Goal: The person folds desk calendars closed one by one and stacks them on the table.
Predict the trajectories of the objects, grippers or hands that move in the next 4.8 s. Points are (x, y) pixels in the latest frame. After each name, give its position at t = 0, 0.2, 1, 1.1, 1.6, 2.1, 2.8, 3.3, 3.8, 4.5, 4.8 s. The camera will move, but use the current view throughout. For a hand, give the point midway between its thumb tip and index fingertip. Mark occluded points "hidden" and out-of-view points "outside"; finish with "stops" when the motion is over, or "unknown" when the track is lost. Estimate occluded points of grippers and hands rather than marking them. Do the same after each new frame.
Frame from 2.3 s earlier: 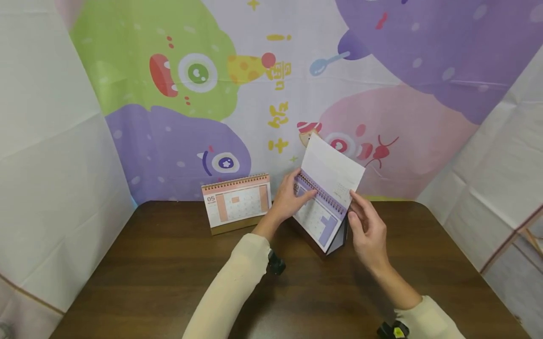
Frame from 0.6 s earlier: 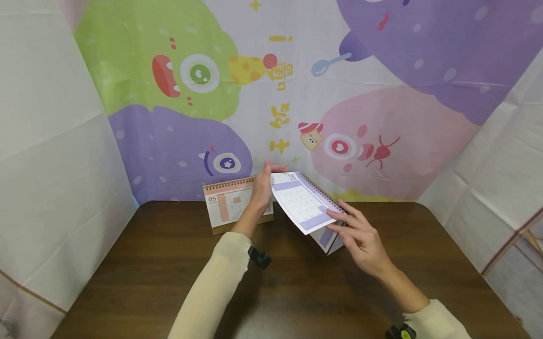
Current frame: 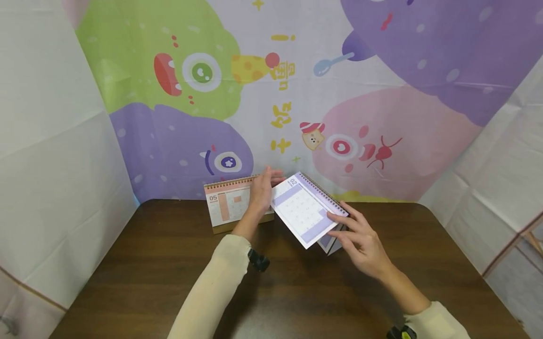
left hand: (274, 170) (276, 173) (283, 178) (284, 178) (297, 178) (305, 182) (311, 186) stops
right hand: (327, 232) (328, 234) (333, 232) (336, 231) (352, 216) stops

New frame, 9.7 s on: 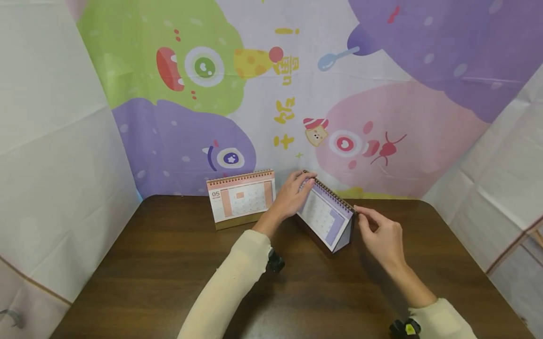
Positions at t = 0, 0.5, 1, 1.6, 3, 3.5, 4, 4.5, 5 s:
brown 2027 desk calendar: (326, 213) (326, 212) (328, 208) (329, 206) (321, 207) (317, 206) (316, 209) (320, 210) (322, 211)
left hand: (311, 177) (310, 177) (310, 176) (309, 176) (284, 158) (277, 167) (277, 174) (285, 183) (294, 179)
right hand: (352, 209) (355, 205) (354, 204) (352, 204) (342, 214) (341, 218) (340, 220) (341, 219) (354, 215)

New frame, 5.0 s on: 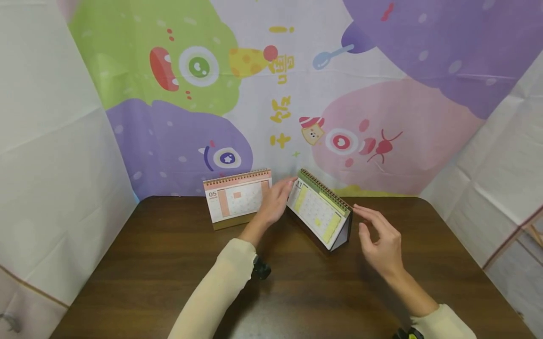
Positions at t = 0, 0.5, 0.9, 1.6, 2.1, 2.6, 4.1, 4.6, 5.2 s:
brown 2027 desk calendar: (320, 209) (323, 210) (324, 210) (325, 211) (326, 211) (325, 211) (329, 204) (327, 200) (326, 200)
left hand: (291, 178) (303, 179) (309, 179) (314, 185) (313, 184) (312, 185) (312, 186) (312, 185) (299, 162)
right hand: (351, 213) (353, 218) (350, 221) (350, 219) (350, 218) (350, 211) (354, 200) (347, 200) (343, 205)

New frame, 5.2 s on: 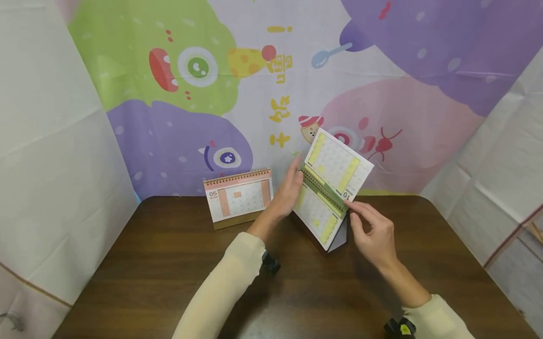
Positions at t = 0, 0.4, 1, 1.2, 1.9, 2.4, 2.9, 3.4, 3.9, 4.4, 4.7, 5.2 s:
brown 2027 desk calendar: (326, 200) (324, 200) (318, 203) (318, 204) (314, 203) (311, 205) (310, 208) (311, 209) (313, 209) (317, 209) stops
left hand: (299, 161) (293, 153) (287, 151) (284, 152) (269, 162) (266, 168) (269, 170) (275, 175) (280, 183) (285, 183) (289, 183) (292, 186)
right hand: (343, 205) (341, 206) (338, 208) (337, 210) (333, 215) (334, 217) (334, 222) (336, 223) (336, 222) (338, 217) (341, 210) (338, 210)

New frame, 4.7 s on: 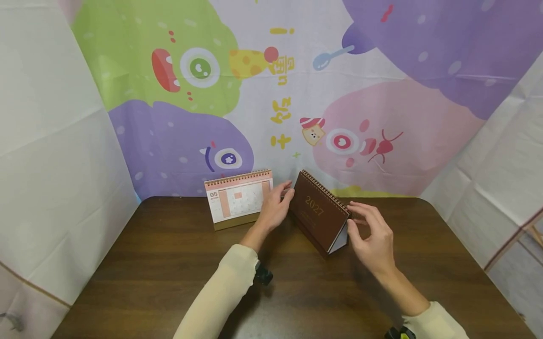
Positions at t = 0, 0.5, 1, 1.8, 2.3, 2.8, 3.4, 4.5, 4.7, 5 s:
left hand: (289, 184) (292, 187) (290, 188) (285, 191) (285, 189) (286, 190) (282, 193) (282, 196) (281, 197) (280, 200)
right hand: (342, 212) (338, 212) (340, 209) (344, 204) (348, 204) (349, 206) (350, 204) stops

